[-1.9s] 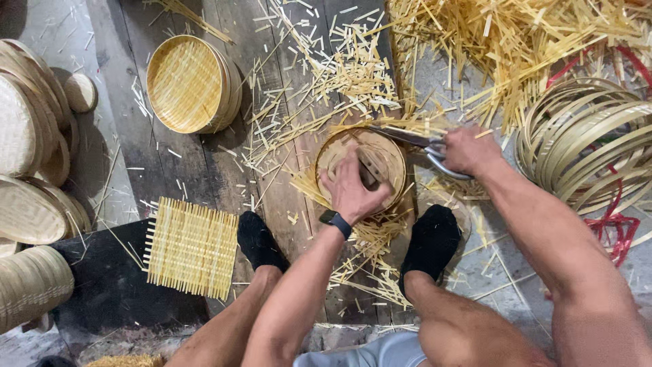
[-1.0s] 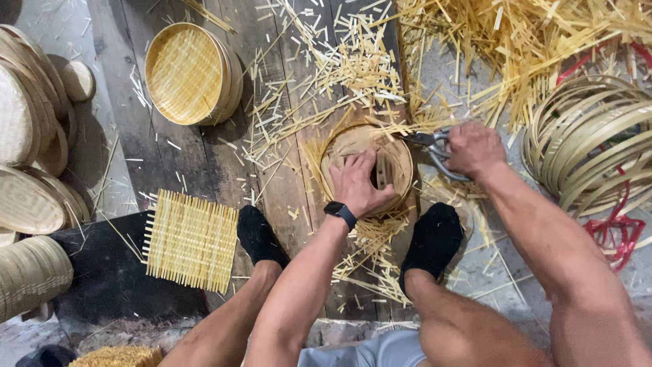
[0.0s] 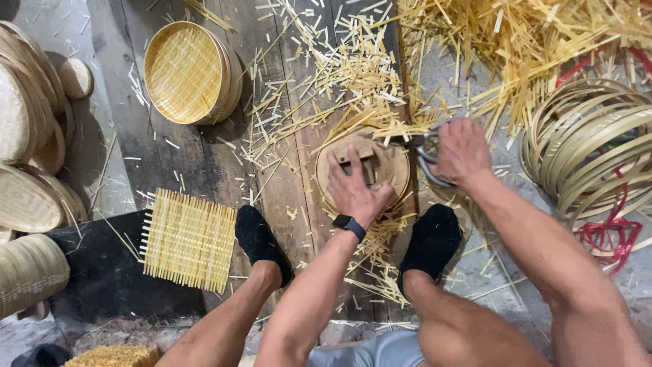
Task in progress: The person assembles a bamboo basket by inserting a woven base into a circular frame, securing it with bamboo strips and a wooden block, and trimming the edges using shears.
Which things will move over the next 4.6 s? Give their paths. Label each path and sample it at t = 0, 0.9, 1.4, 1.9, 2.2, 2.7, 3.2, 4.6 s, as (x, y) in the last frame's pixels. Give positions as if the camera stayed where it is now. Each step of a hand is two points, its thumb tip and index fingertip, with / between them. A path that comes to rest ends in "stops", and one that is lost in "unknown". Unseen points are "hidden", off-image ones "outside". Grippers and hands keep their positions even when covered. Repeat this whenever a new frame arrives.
metal shears: (424, 146) (432, 145) (470, 120) (476, 122) stops
round wooden mold with block handle: (364, 171) (369, 174) (366, 172) (383, 179) (377, 180) (378, 167) (372, 166) (444, 177)
round woven bamboo basket: (363, 175) (364, 177) (364, 174) (380, 182) (377, 182) (380, 170) (364, 160) (258, 85)
left hand: (386, 184)/(349, 142) (364, 208)/(383, 161) (351, 134)/(335, 120) (377, 133)/(369, 130) (336, 177)/(332, 179) (335, 188)/(345, 187) (336, 194)/(330, 174) (261, 147)/(264, 134)
right hand: (432, 157)/(451, 133) (448, 148)/(460, 144) (479, 153)/(500, 131) (419, 163)/(427, 165) (418, 188)/(419, 190) (417, 189)/(414, 191) (406, 186)/(432, 152) (460, 187)/(453, 168)

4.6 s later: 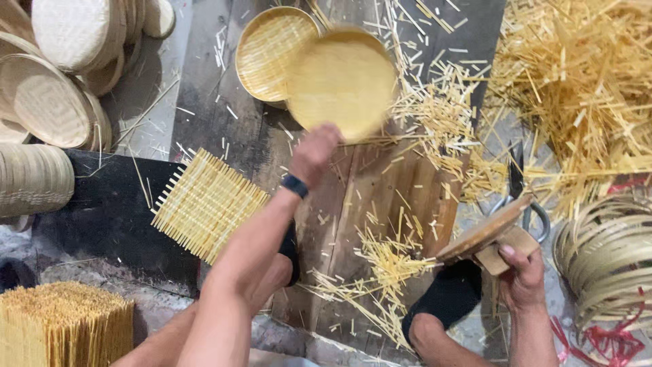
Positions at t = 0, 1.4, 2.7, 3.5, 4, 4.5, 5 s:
round wooden mold with block handle: (491, 234) (404, 189) hidden hidden hidden hidden hidden
round woven bamboo basket: (340, 85) (285, 66) stops
woven bamboo mat base: (209, 206) (200, 208) (413, 196) (429, 199) (422, 208) stops
left hand: (327, 144)/(336, 133) (241, 216)/(215, 194) (391, 257)/(407, 238) (365, 187)/(353, 168) (324, 170)/(296, 152) (470, 262)/(480, 235) (440, 275)/(469, 286)
right hand: (507, 249)/(501, 228) (444, 227)/(431, 234) (452, 209)/(456, 204) (608, 282)/(618, 285) outside unknown

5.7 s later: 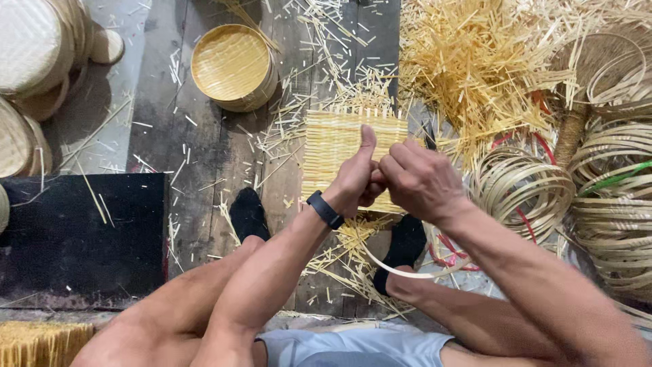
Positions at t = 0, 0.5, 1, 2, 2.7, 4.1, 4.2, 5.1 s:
woven bamboo mat base: (351, 158) (351, 158) (351, 158) (351, 158) (351, 158) (367, 125) (363, 127) (375, 120)
bamboo hoop: (413, 222) (375, 168) (369, 178) (353, 158) (350, 155) (362, 148) (360, 148) (365, 129)
left hand: (362, 126)/(367, 175) (316, 117)/(330, 127) (325, 116)/(322, 131) (310, 151)/(308, 147) (308, 151)/(305, 150) (354, 109)/(354, 110) (353, 109)/(352, 111) (352, 138)/(343, 126)
right hand: (384, 166)/(394, 170) (445, 123)/(424, 132) (422, 134)/(409, 156) (393, 153)/(395, 147) (389, 147)/(393, 144) (336, 182)/(337, 153) (347, 155)/(351, 136) (469, 153)/(483, 163)

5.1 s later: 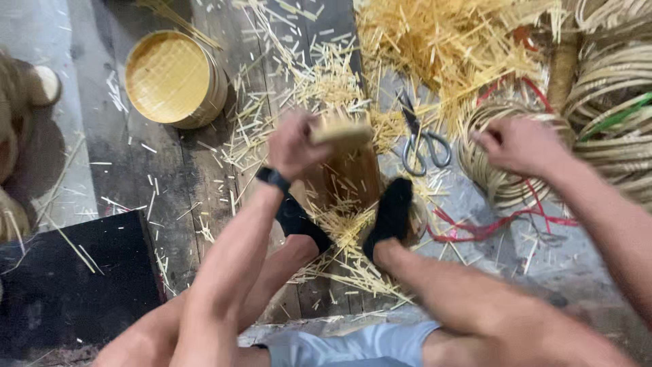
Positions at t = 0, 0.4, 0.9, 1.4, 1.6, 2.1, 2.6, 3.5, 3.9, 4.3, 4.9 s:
metal shears: (418, 136) (421, 135) (432, 160) (396, 155) (399, 153) (388, 148) (392, 148) (387, 152) (376, 146) (379, 144) (386, 145)
round wooden mold with block handle: hidden (334, 162) (345, 153) (349, 162) (349, 162) (352, 164) (347, 167) (350, 169) (353, 171) (341, 165) (339, 164)
woven bamboo mat base: (341, 133) (337, 160) (346, 153) (350, 161) (350, 163) (352, 164) (347, 168) (349, 168) (349, 170) (341, 164) (338, 162)
bamboo hoop: (341, 134) (334, 163) (343, 155) (347, 164) (347, 164) (350, 165) (345, 169) (348, 170) (348, 171) (340, 166) (337, 164)
left hand: (327, 146)/(315, 134) (324, 189)/(311, 168) (358, 172)/(352, 148) (368, 175)/(336, 139) (362, 176)/(342, 139) (361, 185)/(352, 139) (349, 187)/(327, 142) (366, 184)/(356, 152) (361, 193)/(366, 161) (360, 170)/(318, 143) (358, 178)/(332, 140)
right hand: (466, 141)/(484, 149) (419, 166)/(436, 150) (418, 176)/(432, 174) (403, 167)/(417, 155) (408, 162)/(419, 152) (398, 159)/(411, 153) (404, 159)/(414, 151) (401, 158)/(409, 144) (398, 153)/(406, 145) (395, 156)/(407, 148) (400, 151)/(406, 148)

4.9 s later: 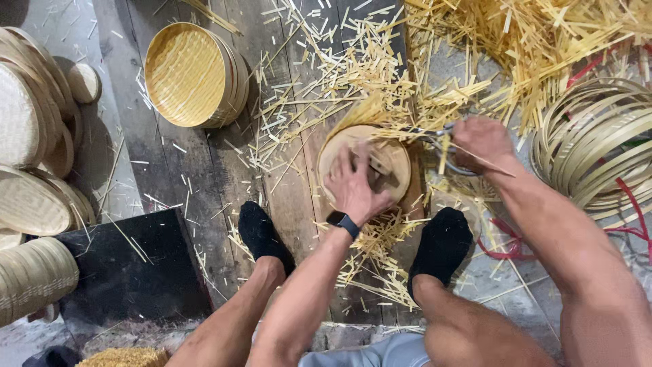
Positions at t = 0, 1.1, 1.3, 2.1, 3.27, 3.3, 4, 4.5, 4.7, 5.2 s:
metal shears: (433, 140) (420, 143) (430, 133) (477, 115) (506, 104) stops
round wooden mold with block handle: (367, 169) (377, 177) (377, 177) (374, 177) (382, 186) (383, 183) (397, 168) (416, 171) (467, 162) (483, 156)
woven bamboo mat base: (365, 169) (373, 176) (373, 176) (375, 175) (383, 186) (383, 186) (379, 161) (365, 161) (345, 167) (345, 149)
bamboo hoop: (365, 169) (373, 176) (373, 176) (375, 175) (383, 186) (383, 186) (379, 161) (365, 161) (345, 167) (345, 149)
left hand: (390, 186)/(359, 141) (385, 206)/(396, 167) (384, 204)/(395, 167) (358, 129)/(351, 128) (338, 175)/(333, 173) (336, 178)/(335, 177) (363, 194)/(356, 170) (332, 153)/(344, 159) (302, 140)/(308, 152) (361, 200)/(370, 182)
right hand: (456, 142)/(465, 137) (439, 140)/(452, 141) (450, 136)/(464, 136) (457, 156)/(471, 150) (422, 188)/(424, 189) (424, 188)/(424, 189) (413, 192)/(423, 157) (431, 182)/(423, 171) (484, 170)/(478, 169) (470, 173)/(509, 154)

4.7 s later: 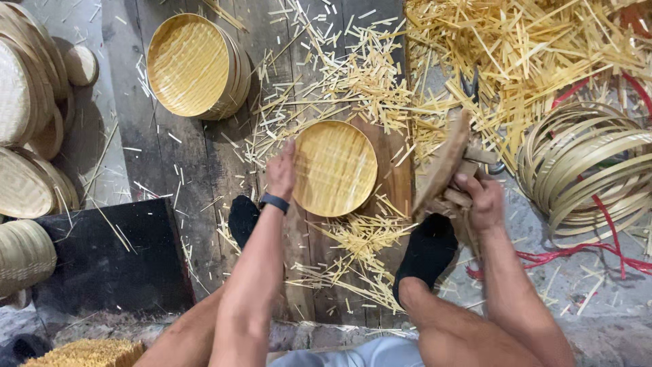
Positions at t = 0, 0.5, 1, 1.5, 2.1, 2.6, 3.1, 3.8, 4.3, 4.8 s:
round wooden mold with block handle: (448, 168) (463, 164) (464, 164) (463, 166) (370, 178) stops
woven bamboo mat base: (332, 168) (335, 150) (178, 60) (190, 72) (203, 67) stops
bamboo hoop: (332, 168) (335, 150) (178, 60) (190, 72) (203, 67) stops
small stack of woven bamboo mats: hidden hidden hidden hidden hidden outside outside (147, 228) (185, 207) (201, 202)
left hand: (292, 138)/(297, 151) (346, 201)/(356, 184) (206, 115)/(207, 98) (211, 116)/(209, 99) (331, 168)/(331, 158) outside outside (177, 258)/(159, 241) (181, 241)/(172, 244) (38, 255)/(32, 266)
right hand: (463, 176)/(458, 176) (451, 181)/(487, 164) (453, 179)/(491, 165) (453, 180)/(491, 163) (405, 179)/(402, 178) (412, 241)/(415, 240) (391, 251)/(401, 250) (410, 236)/(412, 234) (409, 243)/(411, 237) (415, 238)/(417, 232)

